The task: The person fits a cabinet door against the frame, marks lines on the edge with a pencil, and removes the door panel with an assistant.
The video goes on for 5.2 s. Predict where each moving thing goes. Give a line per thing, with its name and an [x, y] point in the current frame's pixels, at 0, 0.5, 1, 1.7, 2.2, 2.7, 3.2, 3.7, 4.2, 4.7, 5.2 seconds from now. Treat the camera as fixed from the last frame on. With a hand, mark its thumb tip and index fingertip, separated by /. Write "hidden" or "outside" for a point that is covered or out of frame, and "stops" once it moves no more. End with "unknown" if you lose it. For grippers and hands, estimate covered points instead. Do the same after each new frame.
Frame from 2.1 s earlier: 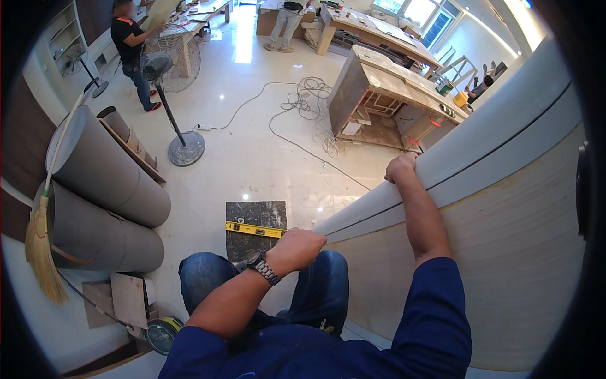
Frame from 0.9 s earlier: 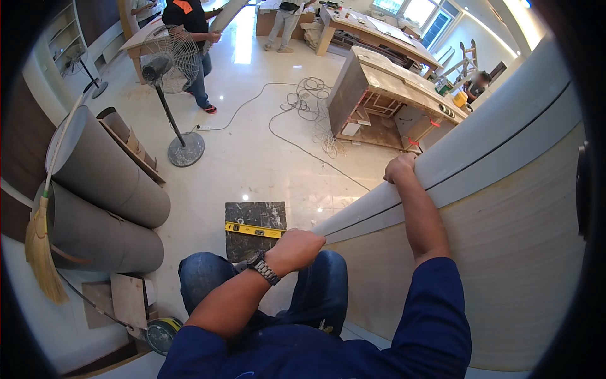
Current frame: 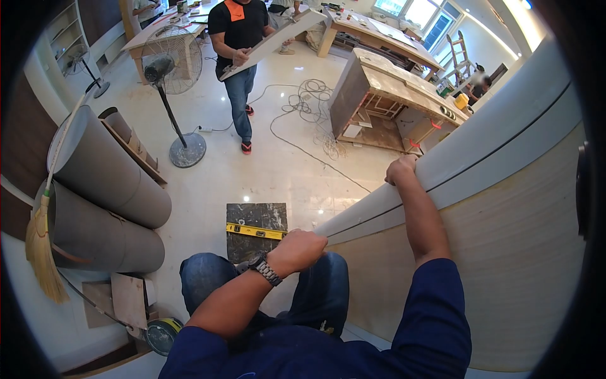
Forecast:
dark pencil: hidden [324, 241] [330, 223] [239, 249] [319, 261] [566, 103] hidden hidden hidden hidden hidden
left hand: [325, 253]/[315, 248] [315, 238]/[316, 238] [317, 226]/[319, 225] [236, 266]/[233, 260] [323, 284]/[310, 275] unknown
right hand: [389, 181]/[397, 173] [388, 180]/[397, 173] [379, 163]/[390, 164] unknown

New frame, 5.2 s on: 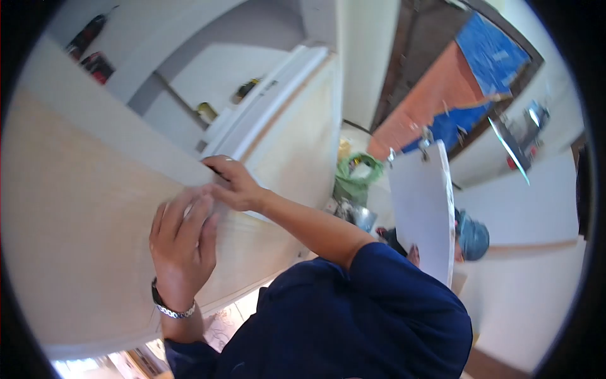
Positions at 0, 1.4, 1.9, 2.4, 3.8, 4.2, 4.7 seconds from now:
white cabinet door with beige panel: [95, 213] outside outside [120, 360] hidden hidden hidden
white cabinet door with beige panel and metal hinges: [423, 208] [423, 208] [423, 208] [423, 208] [520, 106] [524, 123] [469, 180]
left hand: [206, 214]/[201, 196] outside outside [176, 373]/outside [431, 53]/[402, 27] [474, 45]/[430, 12] unknown
right hand: [205, 189]/[202, 165] [136, 51]/[142, 42] [135, 54]/[140, 44] [125, 62]/[141, 51] [543, 242]/[555, 227] [552, 222]/[556, 209] [524, 147]/[537, 142]

